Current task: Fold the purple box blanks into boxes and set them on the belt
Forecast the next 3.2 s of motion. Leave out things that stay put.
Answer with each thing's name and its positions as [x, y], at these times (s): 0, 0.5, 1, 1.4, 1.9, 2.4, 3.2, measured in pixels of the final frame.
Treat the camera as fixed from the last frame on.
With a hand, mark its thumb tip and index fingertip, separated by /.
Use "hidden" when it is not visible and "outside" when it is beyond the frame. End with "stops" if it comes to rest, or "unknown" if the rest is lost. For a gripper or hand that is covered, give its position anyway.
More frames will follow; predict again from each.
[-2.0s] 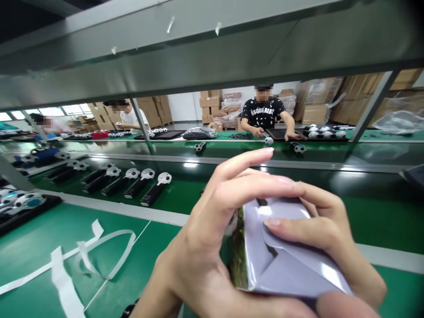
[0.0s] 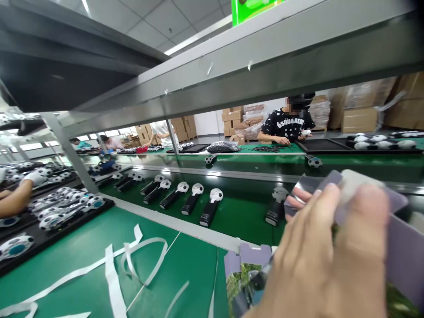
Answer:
purple printed box: [371, 238] hidden hidden [339, 254] [316, 202] stops

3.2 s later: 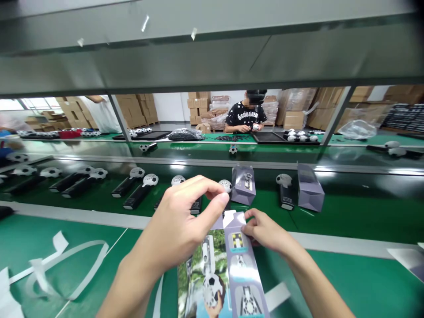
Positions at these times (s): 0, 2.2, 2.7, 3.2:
purple printed box: [219, 269] [247, 225] [248, 233] [285, 180]
right hand: [243, 225]/[241, 221] [317, 211]/[291, 162] [230, 248]/[240, 229] [280, 194]/[302, 163]

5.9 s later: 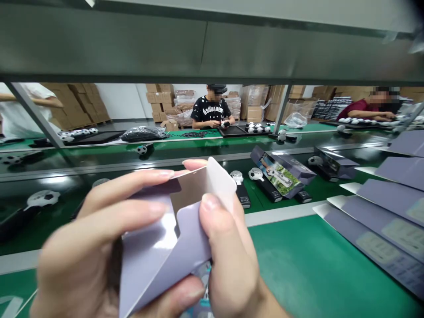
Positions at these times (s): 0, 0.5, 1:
purple printed box: [172, 238] [146, 249] [210, 193]
right hand: [203, 194]/[182, 170] [82, 299]/[145, 172] [213, 214]/[226, 151]

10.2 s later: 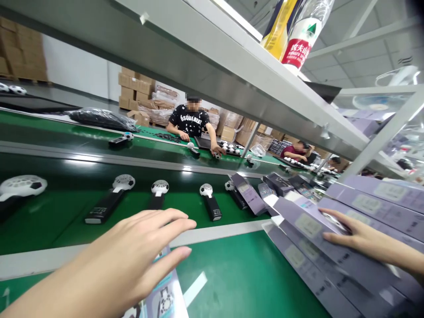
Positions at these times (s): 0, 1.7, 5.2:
purple printed box: [159, 296] [159, 296] [164, 228]
purple printed box: [325, 240] [211, 197] hidden
right hand: [319, 230]/[313, 209] [285, 250]/[290, 240] [208, 195]/[156, 189]

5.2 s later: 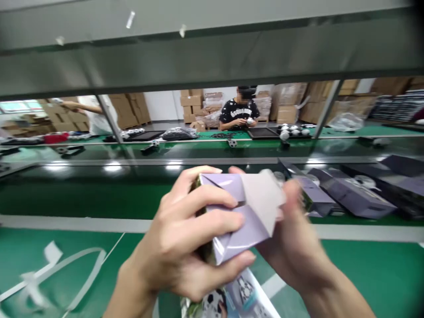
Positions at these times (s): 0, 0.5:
left hand: [246, 244]/[242, 222] [269, 273]/[260, 201]
right hand: [276, 184]/[218, 179] [241, 204]/[224, 185]

